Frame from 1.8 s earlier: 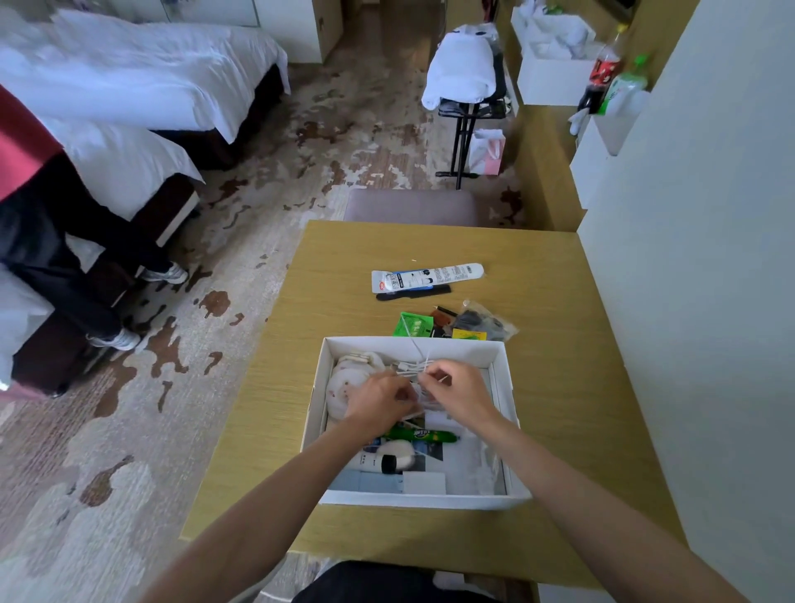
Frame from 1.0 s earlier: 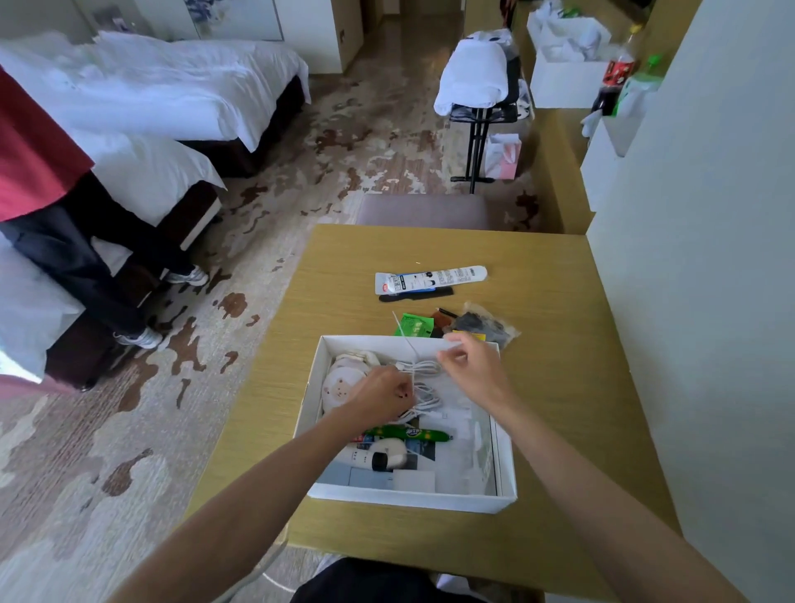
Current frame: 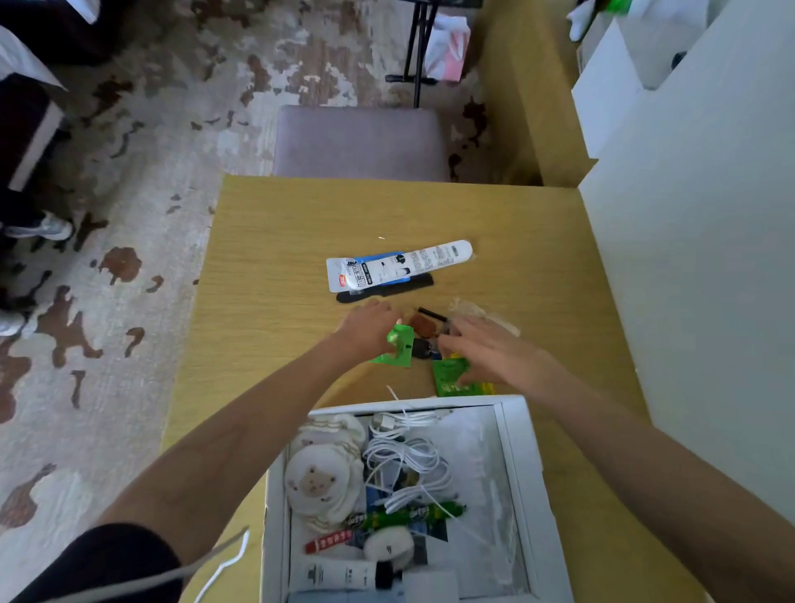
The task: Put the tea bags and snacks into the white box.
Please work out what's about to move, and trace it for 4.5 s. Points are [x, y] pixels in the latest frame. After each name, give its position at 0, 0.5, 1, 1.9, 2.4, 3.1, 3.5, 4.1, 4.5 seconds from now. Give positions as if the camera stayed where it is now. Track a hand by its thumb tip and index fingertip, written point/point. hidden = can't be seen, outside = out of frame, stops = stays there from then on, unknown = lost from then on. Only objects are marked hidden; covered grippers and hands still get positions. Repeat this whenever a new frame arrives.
green tea bag: [397, 346] [406, 302] [525, 438] [495, 556] stops
green tea bag: [455, 375] [448, 335] [539, 449] [501, 567] stops
yellow tea bag: [468, 360] [468, 360] [468, 360] [468, 360] [468, 360] [477, 369] [534, 354] [590, 435] [510, 525]
yellow tea bag: hidden [473, 382] [473, 382] [473, 382] [473, 382] [473, 382] [479, 380] [596, 448] [517, 560]
left hand: [394, 347]/[398, 314] [394, 296]/[391, 298] [521, 446]/[535, 468] [492, 506]/[470, 502] [454, 342]/[454, 346] [462, 343]/[445, 352] [454, 382]/[447, 383] [558, 450]/[549, 471] [496, 549]/[479, 559]
right hand: [457, 381]/[443, 349] [465, 332]/[468, 331] [555, 431]/[564, 371] [489, 539]/[488, 506] [522, 363]/[508, 348] [478, 362]/[485, 363] [555, 347]/[561, 353] [632, 428]/[643, 436] [530, 534]/[516, 502]

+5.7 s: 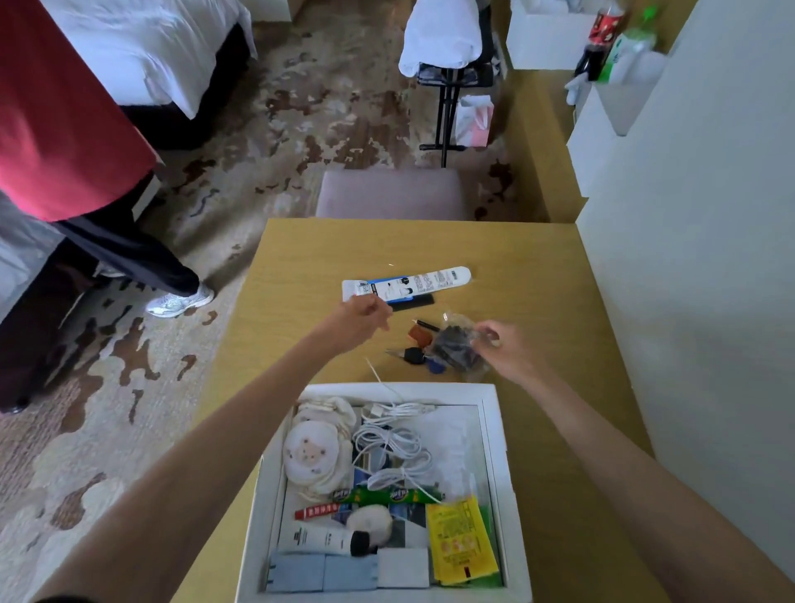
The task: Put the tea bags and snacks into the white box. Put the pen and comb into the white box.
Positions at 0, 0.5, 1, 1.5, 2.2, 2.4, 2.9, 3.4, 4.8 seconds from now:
bunch of keys with blue fob and brown tag: [419, 351] [427, 355] [419, 335] [340, 348] hidden hidden hidden hidden [338, 501]
dark item in clear plastic bag: [457, 347] [460, 347] [494, 325] [470, 415] [447, 440] [454, 423] [449, 430] [443, 428] [450, 432]
left hand: [388, 309]/[391, 319] [424, 354]/[423, 339] [423, 326]/[418, 330] [328, 310]/[340, 330] [384, 493]/[387, 457] [399, 486]/[412, 444] [403, 486]/[414, 450] [394, 482]/[412, 451] [380, 385]/[383, 387]
right hand: [468, 342]/[470, 331] [454, 364]/[467, 323] [470, 338]/[488, 307] [453, 472]/[457, 392] [469, 465]/[435, 417] [467, 469]/[433, 432] [472, 471]/[448, 429] [465, 460]/[442, 415] [454, 341]/[449, 339]

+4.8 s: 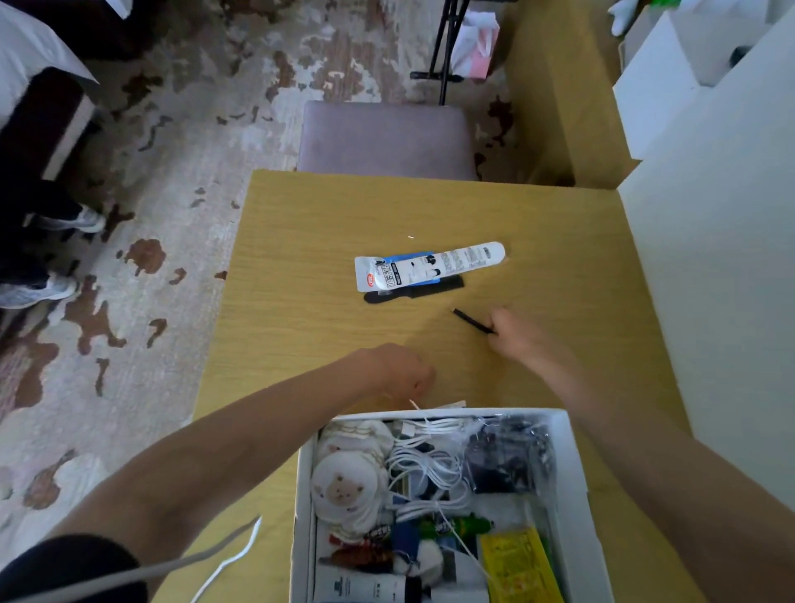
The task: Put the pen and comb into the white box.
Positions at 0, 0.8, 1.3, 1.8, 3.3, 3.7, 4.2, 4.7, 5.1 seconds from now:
black pen: [478, 324] [558, 367] [458, 601] [438, 559] hidden hidden hidden [453, 570] [453, 570]
small white and red stick packet: [447, 405] [448, 309] [396, 534] [401, 577] [401, 561] [401, 561] [401, 561] [401, 561] hidden
blue and white snack packet: [394, 271] [394, 271] [394, 271] [394, 271] [394, 271] [400, 267] [413, 281] [418, 372] [419, 551]
long white printed packet: [439, 265] [439, 265] [439, 265] [439, 265] [439, 265] [450, 282] [513, 309] [571, 462] [614, 571]
left hand: [411, 390]/[413, 391] [429, 334]/[426, 337] [370, 568]/[353, 564] [375, 594]/[370, 602] [367, 302]/[372, 274] [380, 305]/[373, 252] [404, 299]/[401, 256] [428, 416]/[410, 347] [415, 584]/[410, 497]
right hand: [491, 336]/[488, 335] [560, 394]/[566, 388] outside [459, 576]/[447, 540] [444, 292]/[435, 258] [441, 292]/[427, 260] [493, 323]/[491, 290] [538, 483]/[512, 420] [564, 569]/[554, 521]

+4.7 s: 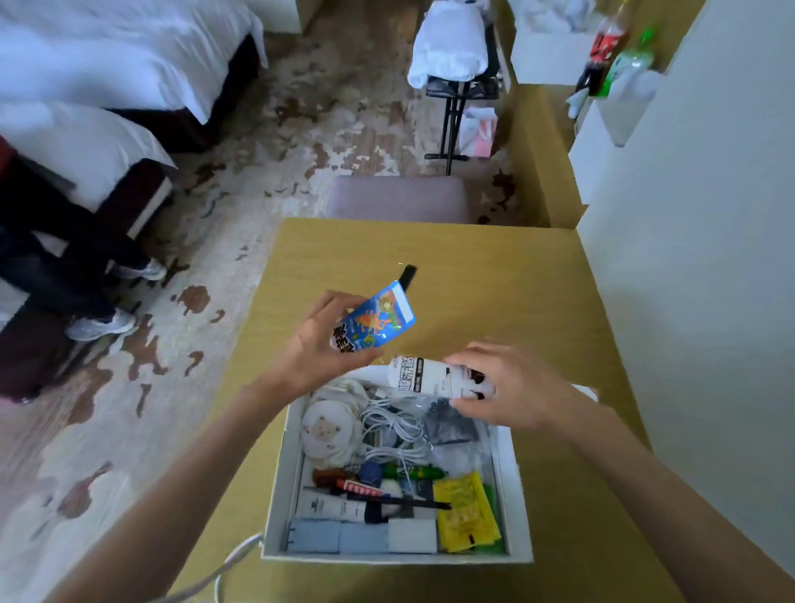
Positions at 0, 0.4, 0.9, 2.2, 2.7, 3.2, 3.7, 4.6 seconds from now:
white cardboard box: [397, 468] [397, 468] [397, 468] [397, 468] [397, 468] [397, 468] [397, 468] [387, 429]
blue and white snack packet: [370, 321] [373, 470] [353, 483] [341, 451] stops
long white printed packet: [478, 385] [514, 473] [416, 521] [376, 506] stops
black comb: [404, 281] [404, 281] [404, 281] [404, 281] [393, 302] [408, 312] [388, 391] outside
left hand: [377, 354]/[367, 306] [369, 498]/[371, 435] [295, 467]/[314, 447] [327, 374]/[327, 381] [331, 369]/[337, 380] [332, 370]/[338, 375] [332, 345]/[337, 347] [283, 437]/[286, 409]
right hand: [452, 399]/[440, 361] [476, 471]/[475, 442] [382, 522]/[357, 493] [417, 318]/[403, 303] [399, 321]/[401, 322] [420, 329]/[418, 331] [404, 401]/[404, 401] [467, 448]/[495, 396]

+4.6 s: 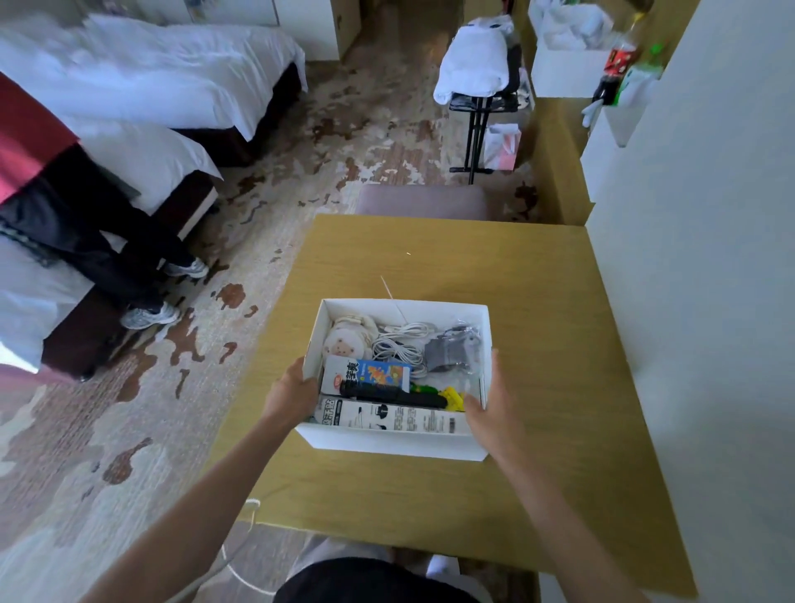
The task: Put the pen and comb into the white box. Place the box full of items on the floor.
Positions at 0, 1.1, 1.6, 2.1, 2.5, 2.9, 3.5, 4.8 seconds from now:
white cardboard box: [397, 378] [129, 373] outside outside outside outside outside outside
left hand: [309, 380]/[313, 360] [41, 419]/[46, 423] outside outside outside outside outside outside
right hand: [465, 393]/[492, 351] [222, 346]/[218, 350] outside outside outside outside outside outside

